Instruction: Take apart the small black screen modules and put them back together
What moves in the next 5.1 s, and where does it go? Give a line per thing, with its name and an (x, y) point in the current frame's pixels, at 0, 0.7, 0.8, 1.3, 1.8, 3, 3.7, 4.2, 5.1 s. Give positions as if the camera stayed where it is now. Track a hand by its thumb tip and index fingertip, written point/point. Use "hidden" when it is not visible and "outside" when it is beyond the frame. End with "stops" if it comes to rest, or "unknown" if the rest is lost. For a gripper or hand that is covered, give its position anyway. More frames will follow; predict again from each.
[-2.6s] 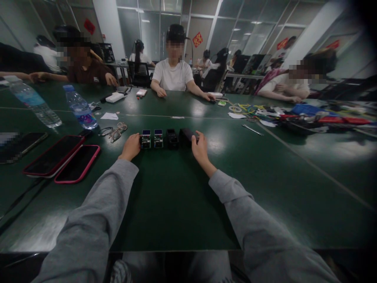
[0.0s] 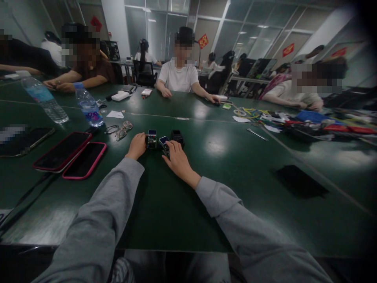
green circuit board with small screen: (166, 145) (169, 152) (169, 153) (168, 154) (168, 155) (161, 161) (155, 169) (154, 170) (316, 170)
right hand: (165, 155)/(164, 142) (171, 161)/(170, 148) (171, 162)/(170, 150) (169, 163)/(170, 149) (170, 162)/(170, 150) (166, 168)/(164, 156) (156, 182)/(158, 164) (158, 181)/(156, 163) (306, 171)/(322, 170)

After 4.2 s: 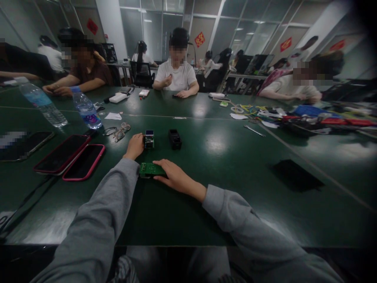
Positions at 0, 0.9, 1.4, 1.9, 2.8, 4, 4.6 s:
green circuit board with small screen: (149, 139) (149, 139) (149, 139) (149, 139) (153, 141) (157, 143) (157, 143)
green circuit board with small screen: (152, 170) (312, 164) (296, 166) (281, 167) (197, 134) stops
black plastic module case: (175, 139) (175, 139) (175, 139) (175, 139) (176, 141) (179, 140) (182, 143)
black plastic module case: (297, 175) (297, 175) (297, 175) (278, 171) (196, 137) stops
right hand: (156, 180)/(153, 163) (301, 165)/(318, 163) unknown

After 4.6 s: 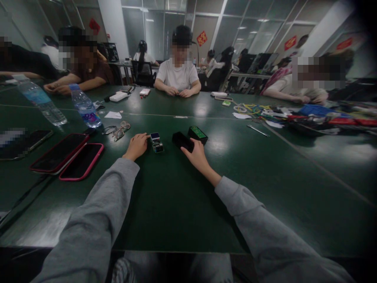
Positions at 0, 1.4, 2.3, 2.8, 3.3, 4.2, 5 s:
green circuit board with small screen: (157, 142) (157, 142) (163, 148) (166, 147) (167, 147) (175, 146) (216, 179)
black plastic module case: (182, 142) (301, 172) (305, 176) stops
right hand: (182, 147)/(189, 138) (288, 173)/(315, 153) (165, 157)/(165, 145) (167, 154)/(168, 145) (170, 150)/(170, 148) (181, 142)/(179, 144) (220, 187)/(217, 170)

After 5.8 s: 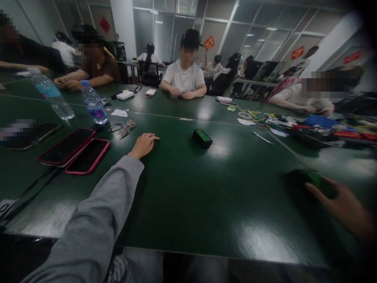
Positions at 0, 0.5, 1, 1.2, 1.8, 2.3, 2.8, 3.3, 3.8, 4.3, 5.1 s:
green circuit board with small screen: (221, 174) (221, 169) (168, 143) (167, 143) (169, 141) (177, 143) (178, 142) (169, 136) (168, 137) stops
green circuit board with small screen: (203, 136) (203, 136) (203, 136) (203, 136) (203, 136) (203, 136) (203, 136) (203, 136) (203, 136) (203, 136) (179, 138)
black plastic module case: (303, 185) (220, 174) (168, 146) (168, 147) (172, 144) (179, 144) (180, 143) (170, 139) stops
black plastic module case: (202, 139) (202, 139) (202, 139) (202, 139) (202, 139) (202, 139) (202, 139) (202, 139) (202, 139) (202, 139) (179, 142)
left hand: (153, 141)/(159, 139) (154, 140)/(159, 138) (161, 136)/(160, 135) (162, 139)/(161, 138) (168, 139)/(167, 130) (177, 145)/(174, 132) (178, 147)/(178, 139) (168, 137)/(166, 132) (166, 137)/(164, 133) (165, 137)/(162, 131) (175, 153)/(170, 132)

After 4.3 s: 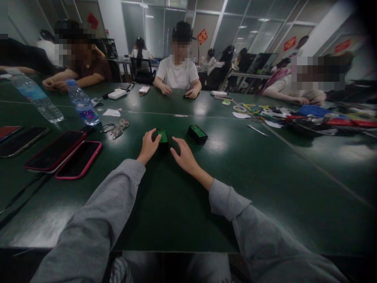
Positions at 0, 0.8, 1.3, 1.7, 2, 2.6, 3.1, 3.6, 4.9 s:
green circuit board with small screen: (163, 136) (163, 137) (164, 137) (164, 137) (164, 137) (164, 137) (164, 137) (164, 136) (156, 131)
green circuit board with small screen: (198, 131) (174, 135) (172, 137) (173, 136) (173, 136) (173, 136) (173, 136) (172, 136) (183, 133)
black plastic module case: (163, 139) (164, 140) (164, 141) (164, 140) (164, 140) (164, 140) (164, 140) (164, 140) (155, 133)
black plastic module case: (197, 134) (174, 139) (173, 140) (173, 139) (173, 139) (173, 139) (173, 139) (173, 139) (183, 136)
left hand: (160, 135)/(156, 129) (171, 151)/(165, 130) (172, 149)/(168, 133) (171, 149)/(169, 134) (171, 149)/(169, 135) (171, 149)/(169, 135) (171, 149)/(169, 136) (171, 149)/(169, 134) (155, 138)/(149, 127)
right hand: (174, 148)/(173, 136) (177, 147)/(179, 136) (174, 150)/(174, 138) (175, 150)/(174, 137) (175, 150)/(174, 138) (175, 151)/(174, 137) (174, 151)/(174, 136) (173, 153)/(171, 137) (186, 143)/(191, 132)

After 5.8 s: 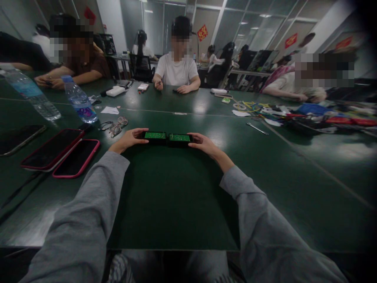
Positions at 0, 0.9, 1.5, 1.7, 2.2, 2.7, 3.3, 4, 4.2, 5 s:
green circuit board with small screen: (155, 136) (151, 128) stops
green circuit board with small screen: (180, 138) (195, 129) (189, 129) (188, 129) (184, 129) stops
black plastic module case: (155, 139) (151, 131) stops
black plastic module case: (180, 141) (195, 132) (189, 134) (188, 133) (184, 132) stops
left hand: (148, 143)/(148, 129) (152, 137)/(146, 126) (157, 140)/(152, 126) (157, 139)/(153, 128) (158, 138)/(155, 136) (159, 138)/(156, 137) (160, 138)/(156, 137) (161, 139)/(157, 137) stops
right hand: (190, 145)/(187, 134) (194, 137)/(202, 131) (186, 143)/(192, 127) (186, 143)/(186, 131) (186, 142)/(183, 133) (186, 142)/(183, 136) (186, 142)/(183, 138) (184, 142)/(183, 138) stops

